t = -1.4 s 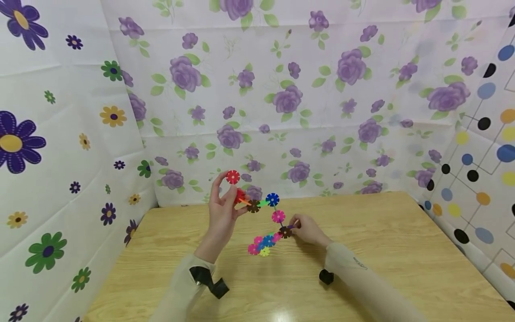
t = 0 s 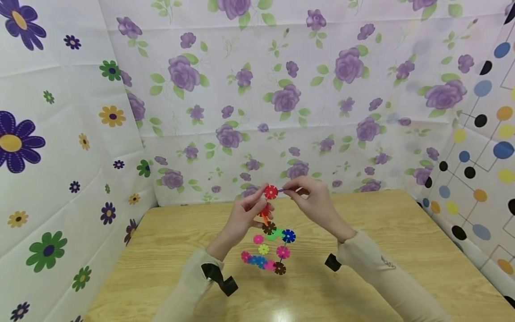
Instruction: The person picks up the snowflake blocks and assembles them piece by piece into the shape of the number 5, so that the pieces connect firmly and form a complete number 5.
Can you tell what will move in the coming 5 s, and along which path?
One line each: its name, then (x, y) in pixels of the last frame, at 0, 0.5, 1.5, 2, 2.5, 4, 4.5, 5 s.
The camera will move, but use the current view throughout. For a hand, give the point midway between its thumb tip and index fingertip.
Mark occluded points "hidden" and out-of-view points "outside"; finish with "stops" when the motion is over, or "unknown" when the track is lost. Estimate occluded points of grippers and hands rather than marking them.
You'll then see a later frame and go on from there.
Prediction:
multicolored snowflake block assembly: (270, 229) (270, 231) (271, 239) (264, 239) (262, 237) (261, 241) (262, 242) (265, 246)
purple snowflake block: (282, 191) (282, 196) (275, 198) (265, 198) (261, 196) (262, 201) (265, 202) (269, 206)
yellow snowflake block: (263, 250) (263, 250) (263, 250) (263, 250) (263, 250) (271, 237) (279, 212) (280, 202)
left hand: (264, 191) (266, 196) (265, 202) (257, 208) (254, 204) (254, 207) (255, 208) (259, 213)
right hand: (281, 190) (280, 197) (273, 200) (273, 198) (271, 228) (271, 231) (277, 206) (278, 198)

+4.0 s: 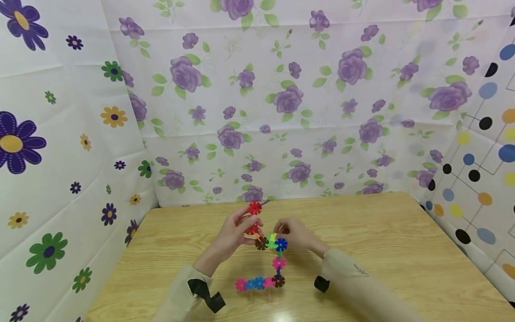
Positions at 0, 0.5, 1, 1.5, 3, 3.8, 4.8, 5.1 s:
multicolored snowflake block assembly: (262, 243) (263, 245) (266, 249) (267, 253) (270, 261) (271, 264) (258, 254) (256, 254)
purple snowflake block: (264, 203) (267, 204) (271, 208) (273, 211) (276, 222) (277, 222) (258, 211) (254, 212)
yellow snowflake block: (273, 240) (281, 214) (282, 205) (283, 208) (284, 219) (283, 219) (264, 207) (261, 207)
left hand: (256, 209) (257, 210) (261, 215) (263, 220) (266, 228) (270, 225) (252, 217) (249, 216)
right hand: (272, 233) (278, 208) (280, 200) (280, 202) (279, 217) (278, 215) (277, 219) (274, 228)

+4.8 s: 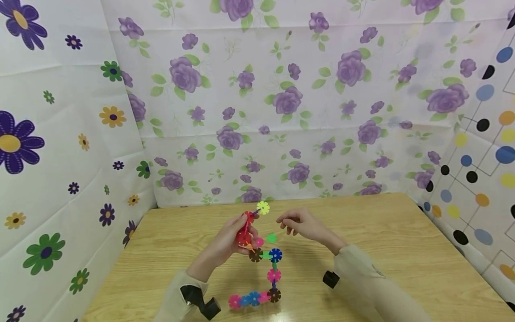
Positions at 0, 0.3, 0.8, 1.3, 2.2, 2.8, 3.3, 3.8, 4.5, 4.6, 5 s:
multicolored snowflake block assembly: (257, 255) (255, 255) (252, 254) (252, 253) (247, 251) (252, 254) (255, 257) (257, 260) (260, 266) stops
purple snowflake block: (257, 212) (253, 213) (251, 211) (249, 211) (244, 210) (249, 214) (253, 216) (256, 217) (259, 222) stops
yellow snowflake block: (263, 207) (261, 208) (259, 207) (258, 206) (252, 205) (257, 209) (261, 211) (264, 214) (268, 217) stops
pink snowflake block: (259, 242) (259, 242) (259, 242) (258, 242) (268, 238) (276, 227) (278, 218) (276, 216) (278, 220) stops
left hand: (251, 217) (248, 217) (245, 216) (245, 212) (238, 211) (244, 216) (247, 219) (250, 220) (255, 223) stops
right hand: (276, 220) (273, 229) (262, 242) (255, 242) (264, 234) (270, 222) (275, 216) (275, 217) (276, 223) stops

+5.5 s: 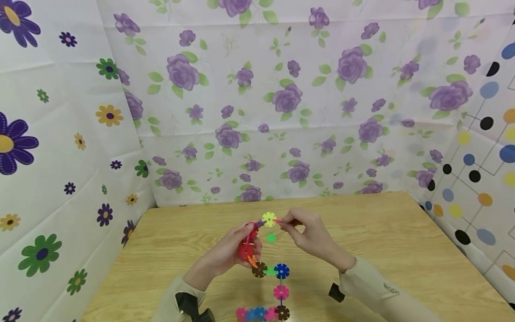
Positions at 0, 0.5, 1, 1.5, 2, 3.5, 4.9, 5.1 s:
purple snowflake block: (260, 224) (257, 225) (256, 224) (251, 222) stops
yellow snowflake block: (269, 219) (265, 220) (263, 219) (257, 217) stops
pink snowflake block: (279, 220) (275, 221) (273, 222) (267, 220) (268, 222) stops
green snowflake block: (271, 238) (271, 238) (271, 238) (271, 238) (271, 238) (277, 236) (283, 226) (282, 227)
left hand: (256, 224) (256, 220) (254, 217) (248, 216) (248, 217) (248, 224) stops

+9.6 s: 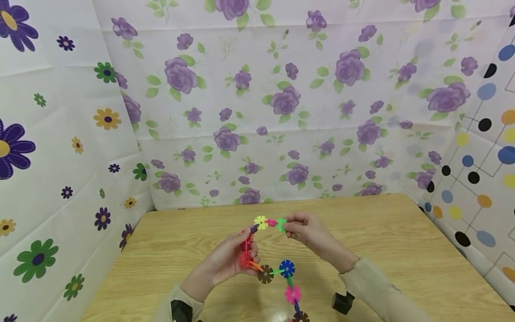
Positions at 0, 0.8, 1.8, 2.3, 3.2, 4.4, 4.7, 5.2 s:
multicolored snowflake block assembly: (266, 275) (268, 277) (267, 281) (269, 281) (259, 276) (259, 275) (256, 269) (253, 269)
yellow snowflake block: (261, 223) (264, 226) (265, 229) (266, 228) (272, 227) (288, 244) (293, 248) (295, 261)
pink snowflake block: (272, 223) (274, 227) (276, 232) (277, 230) (281, 232) (294, 250) (295, 258) (294, 273)
green snowflake block: (282, 224) (285, 229) (286, 235) (286, 233) (289, 239) (297, 259) (295, 269) (292, 284)
left hand: (249, 232) (250, 235) (258, 233) (257, 233) (261, 228) (262, 246) (257, 245) (258, 241)
right hand: (278, 222) (280, 229) (282, 236) (284, 233) (275, 217) (265, 235) (266, 238) (264, 246)

